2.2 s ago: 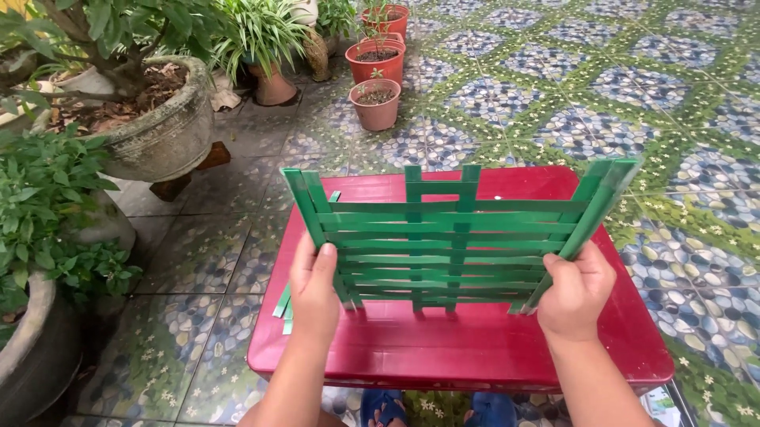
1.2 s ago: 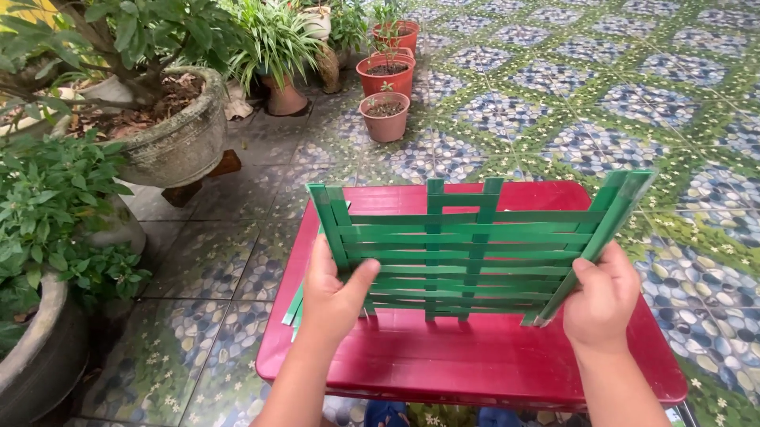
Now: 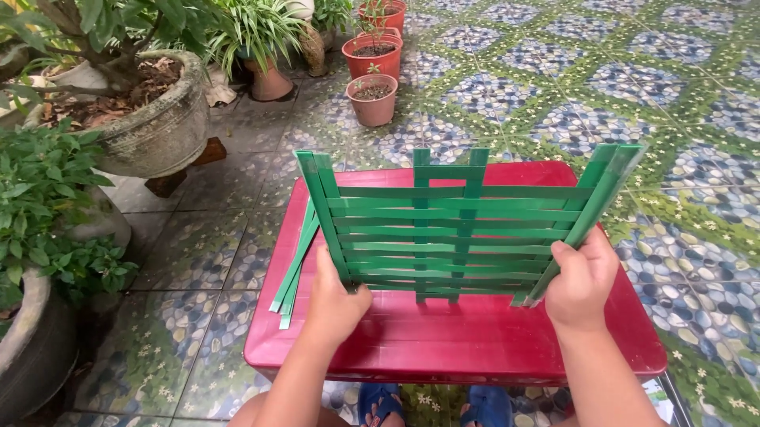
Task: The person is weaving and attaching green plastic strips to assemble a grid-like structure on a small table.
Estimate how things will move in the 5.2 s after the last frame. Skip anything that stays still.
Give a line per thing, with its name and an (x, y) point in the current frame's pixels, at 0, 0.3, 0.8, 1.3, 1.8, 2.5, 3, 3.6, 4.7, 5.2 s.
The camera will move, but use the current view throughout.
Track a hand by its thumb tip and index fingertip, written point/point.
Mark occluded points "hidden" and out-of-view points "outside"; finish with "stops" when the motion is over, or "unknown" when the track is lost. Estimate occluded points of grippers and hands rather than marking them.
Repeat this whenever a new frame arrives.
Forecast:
green woven plastic strip panel: (444, 235) (445, 235) (444, 236) (438, 245) (401, 246) (397, 262) (437, 265) (423, 227) (422, 210) (439, 221)
left hand: (364, 288)/(343, 245) (364, 294)/(348, 254) (362, 292)/(353, 263) (340, 246)/(302, 202) (561, 214)/(599, 127) (527, 208)/(583, 156) (499, 206)/(516, 163) (318, 218)/(314, 201) (291, 182)/(301, 182) (430, 146)/(422, 162)
right hand: (558, 246)/(551, 218) (538, 260)/(543, 227) (504, 303)/(540, 273) (500, 298)/(532, 279) (498, 301)/(528, 286) (494, 306)/(518, 274) (500, 290)/(512, 258) (502, 263)/(499, 247) (493, 267)/(494, 248) (624, 257)/(625, 230)

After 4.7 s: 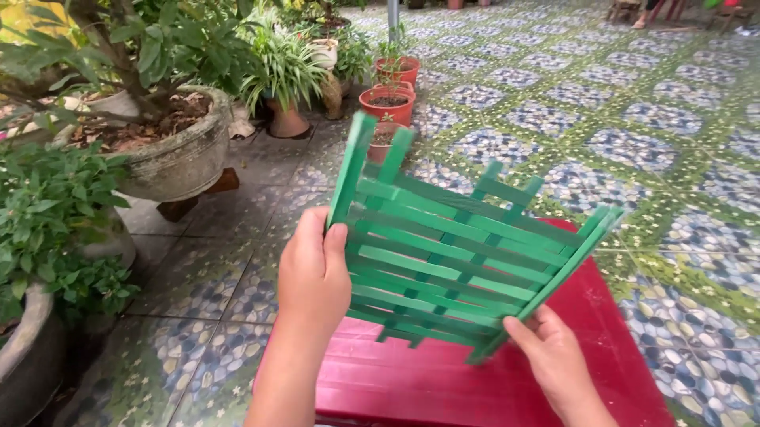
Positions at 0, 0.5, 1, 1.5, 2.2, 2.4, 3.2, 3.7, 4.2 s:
green woven plastic strip panel: (445, 261) (468, 276) (456, 276) (444, 275) (441, 275) (451, 275) (471, 276) stops
left hand: (333, 229)/(340, 229) (464, 209)/(457, 222) (455, 226)/(439, 184) (330, 234)/(337, 243) (399, 239)/(388, 200) (405, 238)/(382, 235) (409, 236)/(374, 230) stops
right hand: (508, 321)/(507, 301) (633, 321)/(633, 294) (562, 226)/(556, 225) (560, 230)/(554, 228) (551, 240)/(551, 238) (568, 239)/(567, 226) (599, 192)/(586, 195) (603, 186)/(591, 193) (606, 181)/(593, 190)

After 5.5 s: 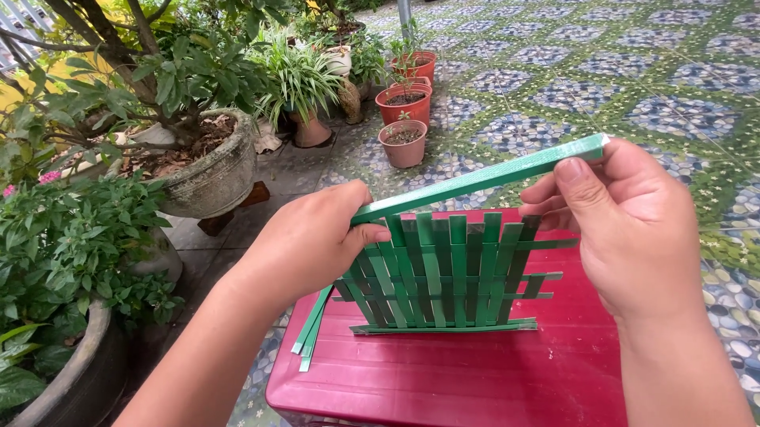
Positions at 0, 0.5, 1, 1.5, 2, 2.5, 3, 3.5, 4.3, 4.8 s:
left hand: (383, 229)/(340, 227) (383, 227)/(349, 224) (390, 225)/(354, 225) (386, 226)/(360, 228) (375, 225)/(357, 232) (408, 226)/(374, 225) (408, 227)/(379, 218) (419, 231)/(399, 211) (410, 227)/(381, 228) (424, 237)/(411, 212)
right hand: (564, 161)/(550, 175) (561, 165)/(544, 181) (561, 167)/(545, 181) (560, 181)/(545, 193) (560, 182)/(544, 196) (560, 185)/(543, 197) (560, 184)/(545, 197) (560, 188)/(542, 202) (559, 193)/(541, 208) (557, 199)/(542, 210)

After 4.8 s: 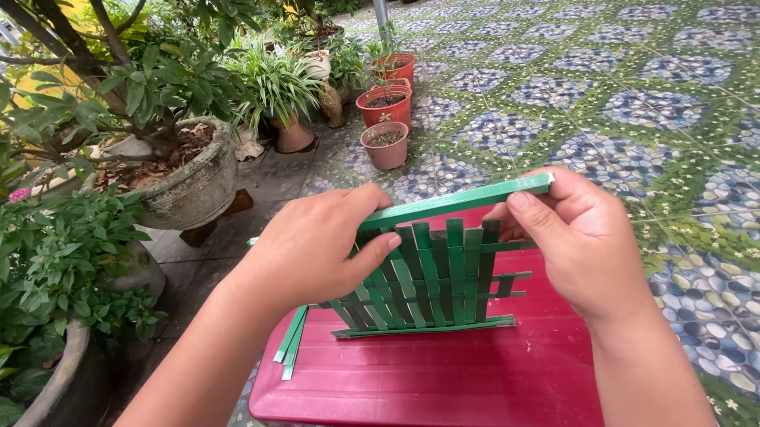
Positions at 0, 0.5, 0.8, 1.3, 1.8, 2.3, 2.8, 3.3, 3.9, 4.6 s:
left hand: (390, 239)/(378, 214) (398, 232)/(373, 226) (400, 235)/(377, 228) (412, 234)/(406, 215) (426, 229)/(405, 221) (438, 235)/(419, 215) (439, 229)/(407, 224) (437, 230)/(414, 224) (457, 231)/(428, 226) (456, 232)/(427, 222)
right hand: (514, 196)/(501, 207) (510, 200)/(499, 209) (508, 202)/(497, 210) (505, 208)/(499, 213) (502, 211)/(494, 212) (499, 212)/(492, 212) stops

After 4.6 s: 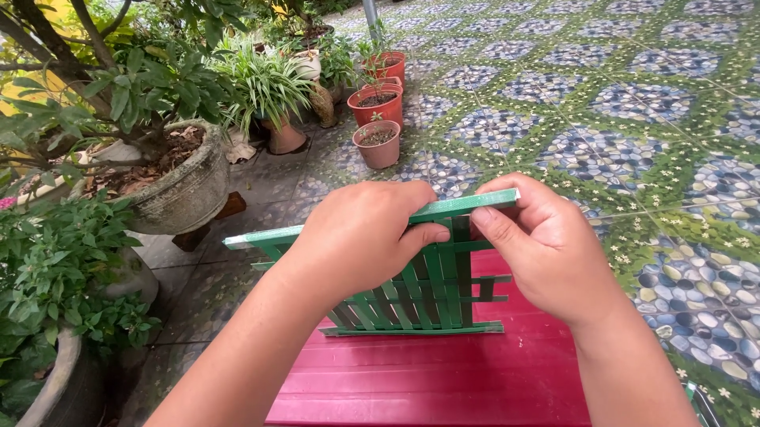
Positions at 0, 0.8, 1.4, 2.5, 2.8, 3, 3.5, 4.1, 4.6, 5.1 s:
left hand: (441, 231)/(411, 222) (411, 240)/(402, 219) (410, 234)/(400, 211) (411, 234)/(392, 225) (412, 232)/(392, 227) (413, 233)/(391, 228) (438, 233)/(423, 219) (436, 230)/(416, 212) (436, 229)/(412, 211) (436, 230)/(410, 214)

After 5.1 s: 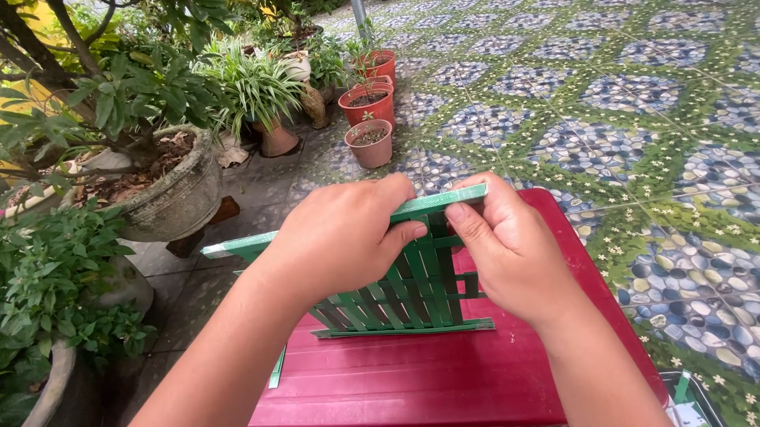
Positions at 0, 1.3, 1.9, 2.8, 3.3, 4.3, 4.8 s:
green woven plastic strip panel: (387, 281) (391, 289) (392, 288) (387, 306) (368, 283) (392, 254) (385, 260)
left hand: (418, 229)/(391, 214) (433, 227)/(402, 219) (432, 223)/(405, 218) (432, 240)/(415, 219) (360, 247)/(346, 230) (293, 264)/(304, 247) (314, 283)/(305, 252)
right hand: (455, 207)/(450, 210) (456, 212)/(448, 210) (455, 211)/(449, 214) (450, 227)/(448, 210) (453, 222)/(452, 213) (496, 234)/(490, 210) (488, 243)/(482, 217)

